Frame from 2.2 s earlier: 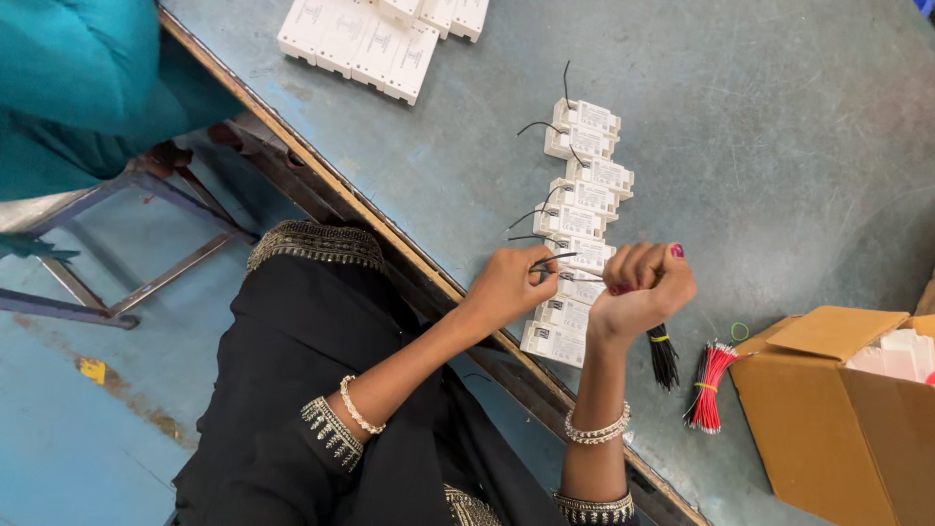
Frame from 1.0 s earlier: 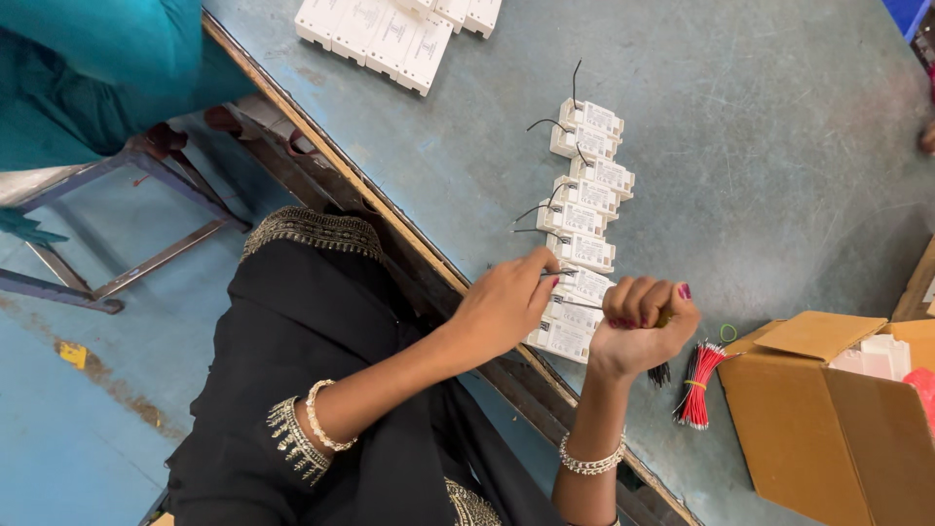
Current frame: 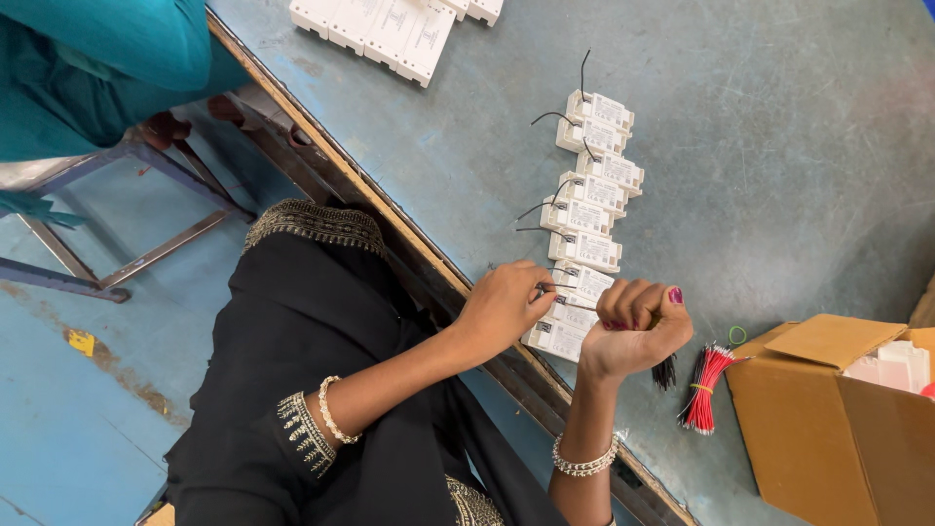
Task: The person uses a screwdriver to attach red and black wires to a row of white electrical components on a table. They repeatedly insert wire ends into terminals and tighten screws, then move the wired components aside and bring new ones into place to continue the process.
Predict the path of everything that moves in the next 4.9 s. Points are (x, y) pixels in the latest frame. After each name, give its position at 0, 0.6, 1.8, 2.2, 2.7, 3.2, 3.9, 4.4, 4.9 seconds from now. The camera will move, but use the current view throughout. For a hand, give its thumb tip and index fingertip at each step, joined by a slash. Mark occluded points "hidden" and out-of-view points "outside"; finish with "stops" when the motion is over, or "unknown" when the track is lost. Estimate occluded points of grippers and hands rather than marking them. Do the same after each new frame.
screwdriver with yellow-green handle: (614, 313) (613, 313) (609, 353) (605, 354) (603, 352) (602, 349) (791, 373) (728, 399) (644, 387)
banded bundle of red wires: (704, 387) (704, 387) (704, 387) (704, 387) (704, 387) (704, 387) (704, 387) (718, 369) (623, 367)
few short black wires: (546, 288) (546, 288) (549, 325) (538, 325) (530, 327) (532, 329) (526, 320) (509, 331) (489, 344)
left hand: (554, 298)/(547, 289) (552, 298)/(543, 290) (516, 340)/(546, 315) (538, 324)/(532, 311) (535, 329)/(526, 323) (534, 329)/(525, 324) (531, 322)/(525, 315) (565, 343)/(560, 329) (623, 332)/(619, 329)
right hand: (679, 296)/(647, 327) (683, 297)/(649, 329) (673, 341)/(638, 372) (673, 344)/(638, 374) (670, 343)/(638, 372) (666, 339)/(635, 369) (775, 338)/(759, 360) (739, 365)/(711, 353) (653, 352)/(614, 334)

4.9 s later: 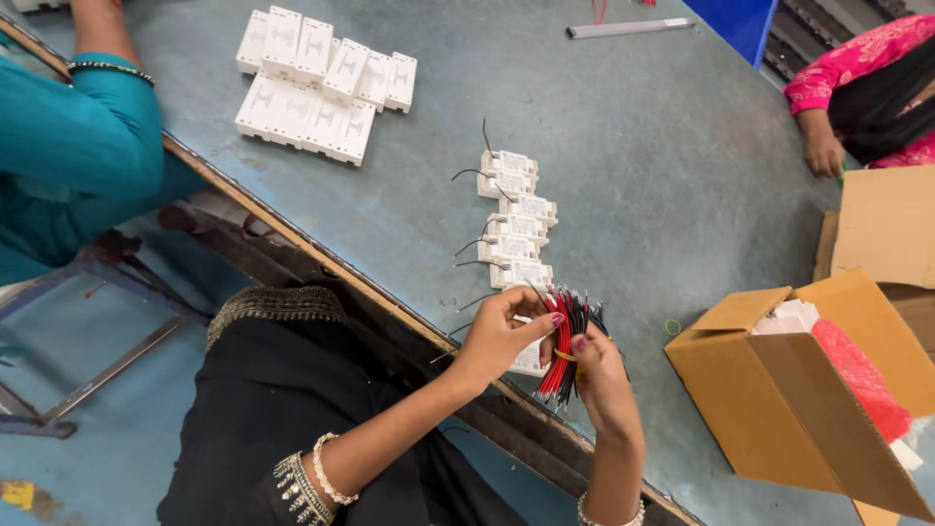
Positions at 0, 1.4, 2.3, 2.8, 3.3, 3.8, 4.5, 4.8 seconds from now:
screwdriver with yellow-green handle: (584, 365) (559, 370) (570, 371) (574, 364) (636, 383) (667, 355) (558, 329) (550, 323)
banded bundle of red wires: (564, 352) (542, 353) (560, 350) (560, 354) (615, 377) (638, 368) (624, 342) (624, 342)
few short red wires: hidden hidden hidden hidden (538, 229) (505, 284) (486, 313) (483, 315)
left hand: (555, 320)/(552, 320) (545, 316)/(539, 308) (555, 318)/(559, 312) (564, 327)/(575, 318) (514, 201)/(527, 196) (505, 291)/(515, 299) (489, 325)/(483, 317) (490, 326)/(483, 318)
right hand: (583, 332)/(552, 328) (558, 334)/(538, 330) (577, 333)/(557, 325) (579, 326)/(564, 318) (633, 345)/(621, 351) (647, 333)/(666, 341) (613, 297)/(594, 336) (598, 305)/(584, 342)

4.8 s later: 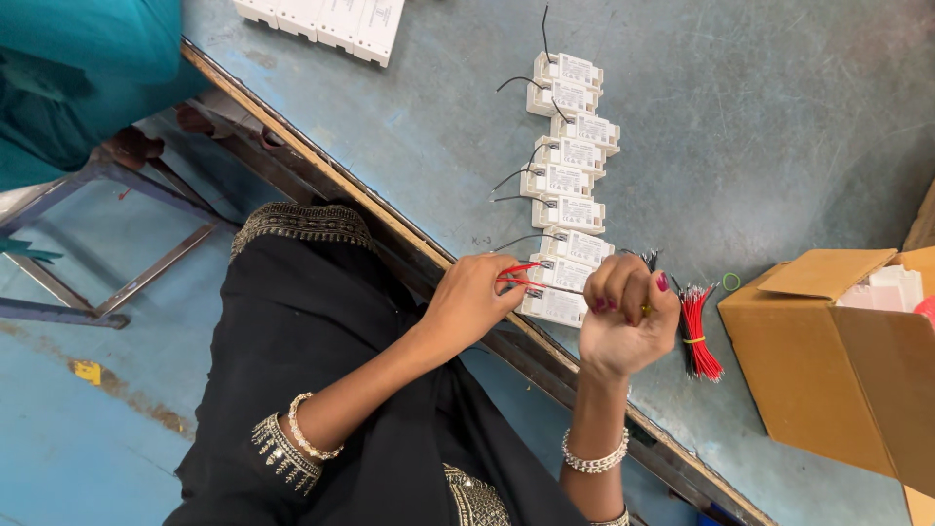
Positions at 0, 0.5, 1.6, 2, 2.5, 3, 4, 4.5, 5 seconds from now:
screwdriver with yellow-green handle: (599, 297) (594, 301) (615, 297) (595, 266) (591, 261) stops
few short red wires: (517, 273) (523, 274) (496, 229) (534, 226) (528, 220) (526, 220) (549, 235) stops
left hand: (524, 287)/(517, 276) (523, 289)/(513, 280) (506, 240)/(496, 245) (542, 242)/(535, 233) (534, 241)/(525, 230) (529, 248)/(522, 240) (534, 250)/(527, 249) (536, 261)/(533, 253) (537, 261)/(531, 257)
right hand: (665, 283)/(637, 322) (653, 284)/(634, 326) (678, 280)/(647, 318) (650, 242)/(633, 282) (631, 239)/(621, 278) stops

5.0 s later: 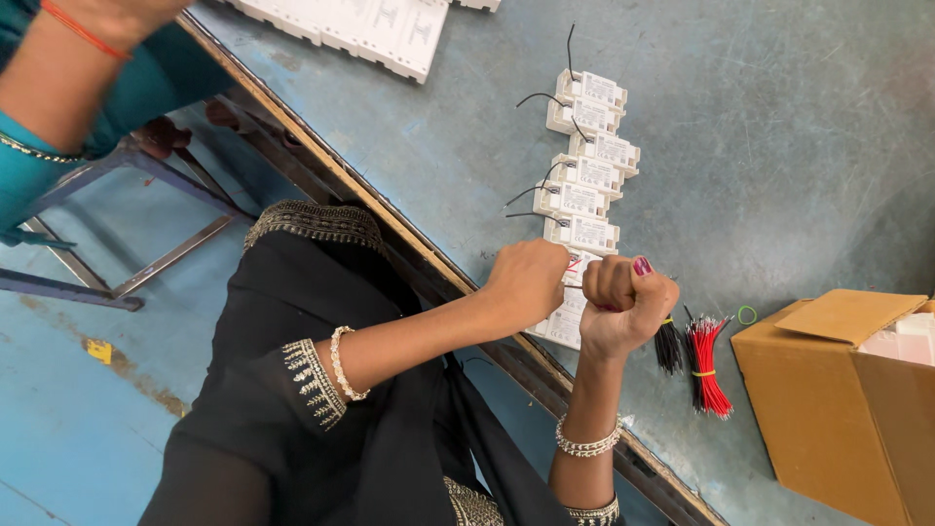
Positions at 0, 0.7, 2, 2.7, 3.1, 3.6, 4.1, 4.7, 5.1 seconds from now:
screwdriver with yellow-green handle: (603, 289) (627, 302) (625, 265) (628, 267) (627, 266) (634, 266) (623, 226) stops
few short red wires: (570, 264) (538, 201) (565, 243) (562, 242) (570, 247) (553, 241) (562, 216) (545, 215) (554, 219)
left hand: (552, 283)/(547, 279) (536, 220)/(522, 215) (557, 260)/(552, 254) (557, 261)/(549, 256) (558, 262)/(554, 256) (552, 243)/(552, 248) (571, 215)/(563, 205) (552, 228)/(544, 224) (552, 233)/(544, 226)
right hand: (645, 267)/(632, 309) (682, 286)/(656, 322) (679, 229)/(667, 272) (682, 231)/(668, 276) (681, 231)/(667, 276) (701, 232)/(678, 274) (679, 177)/(669, 226) (666, 178)/(658, 226) (663, 174)/(655, 223)

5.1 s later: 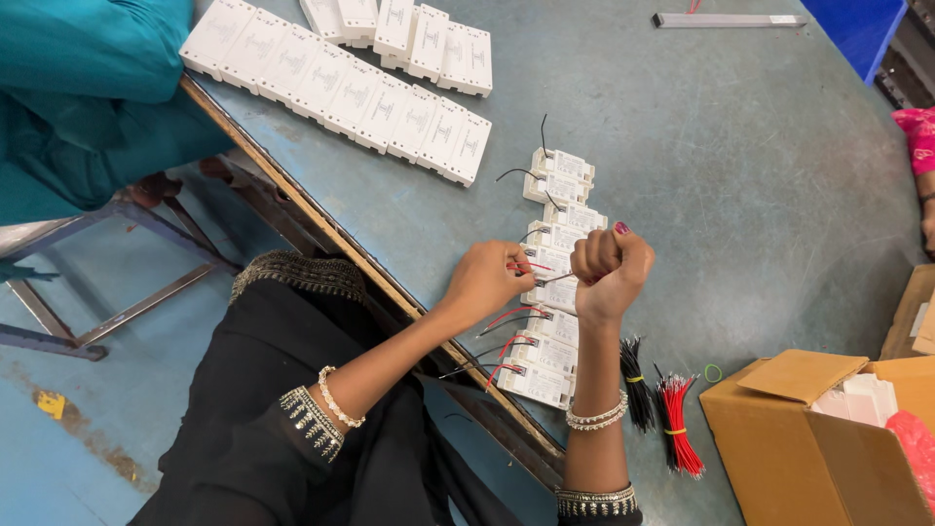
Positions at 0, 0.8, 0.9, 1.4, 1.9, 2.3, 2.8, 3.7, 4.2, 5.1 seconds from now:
screwdriver with yellow-green handle: (587, 269) (586, 271) (591, 274) (582, 242) (622, 222) (597, 227) (591, 224) (627, 227) (601, 421) (646, 303)
few short red wires: (530, 267) (528, 273) (523, 272) (447, 197) (513, 188) (526, 224) (523, 222) (526, 227) hidden hidden
white electrical component: (558, 238) (558, 238) (558, 238) (552, 244) (561, 231) (561, 231) (561, 231) (561, 231) (561, 231) (572, 216)
white electrical component: (551, 262) (551, 262) (551, 262) (541, 268) (548, 256) (548, 256) (548, 256) (551, 252) (565, 282) (646, 233)
white electrical component: (552, 292) (552, 292) (552, 292) (552, 292) (552, 292) (552, 292) (552, 292) (552, 292) (560, 312) (655, 246)
white electrical component: (555, 326) (555, 326) (555, 326) (555, 326) (555, 326) (555, 326) (555, 326) (555, 326) (563, 345) (630, 270)
white electrical component: (546, 352) (546, 352) (546, 352) (546, 352) (546, 352) (546, 352) (546, 352) (546, 352) (542, 370) (603, 271)
white electrical component: (535, 381) (535, 381) (535, 381) (535, 381) (535, 381) (535, 381) (535, 381) (535, 381) (528, 397) (583, 277)
left hand: (529, 281)/(521, 274) (536, 281)/(529, 276) (530, 277)/(527, 276) (445, 194)/(457, 202) (509, 205)/(508, 193) (531, 229)/(531, 226) (529, 230)/(524, 224) (531, 229)/(525, 225) (556, 280)/(555, 265) (554, 228)/(554, 223)
right hand: (623, 229)/(619, 272) (624, 227)/(620, 271) (629, 228)/(626, 271) (542, 286)/(545, 224) (628, 184)/(610, 203) (647, 178)/(632, 225) (630, 182)/(624, 226) (636, 184)/(633, 222) (520, 423)/(544, 355) (584, 299)/(600, 253)

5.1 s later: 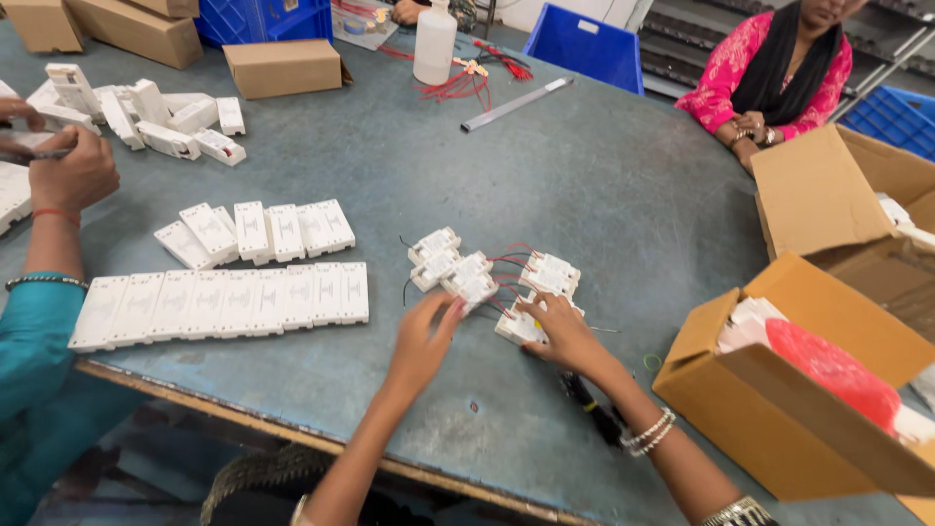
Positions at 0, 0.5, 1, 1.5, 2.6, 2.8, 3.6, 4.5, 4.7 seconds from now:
screwdriver with yellow-green handle: (576, 326) (664, 235) (476, 232) (523, 358) (630, 425) (623, 431) (618, 435) (595, 441) (589, 438)
banded bundle of red wires: (652, 419) (652, 419) (652, 419) (652, 419) (607, 408) (604, 414) (598, 418) (583, 417) (577, 419)
white electrical component: (434, 245) (434, 245) (431, 239) (475, 324) (506, 353) stops
white electrical component: (435, 269) (435, 269) (435, 258) (464, 347) (493, 373) stops
white electrical component: (467, 269) (467, 269) (468, 269) (483, 372) (501, 396) stops
white electrical component: (473, 289) (475, 281) (471, 282) (485, 394) (489, 424) stops
white electrical component: (552, 267) (640, 180) hidden hidden hidden hidden hidden hidden hidden
white electrical component: (546, 282) (632, 187) hidden hidden hidden hidden hidden hidden hidden
white electrical component: (519, 329) (622, 215) hidden hidden hidden hidden hidden hidden hidden
left hand: (456, 309)/(458, 304) (407, 362)/(414, 360) (408, 361)/(416, 358) (486, 418)/(477, 377) (589, 401)/(578, 392) (582, 405)/(576, 396) (577, 404)/(576, 397) (562, 410)/(558, 399) (558, 414)/(554, 405)
right hand: (527, 347)/(519, 303) (617, 218)/(634, 201) (430, 244)/(429, 231) (471, 324)/(483, 309) (587, 414)/(599, 399) (587, 421)/(598, 403) (588, 415)/(581, 410) (567, 426)/(571, 416) (564, 426)/(563, 410)

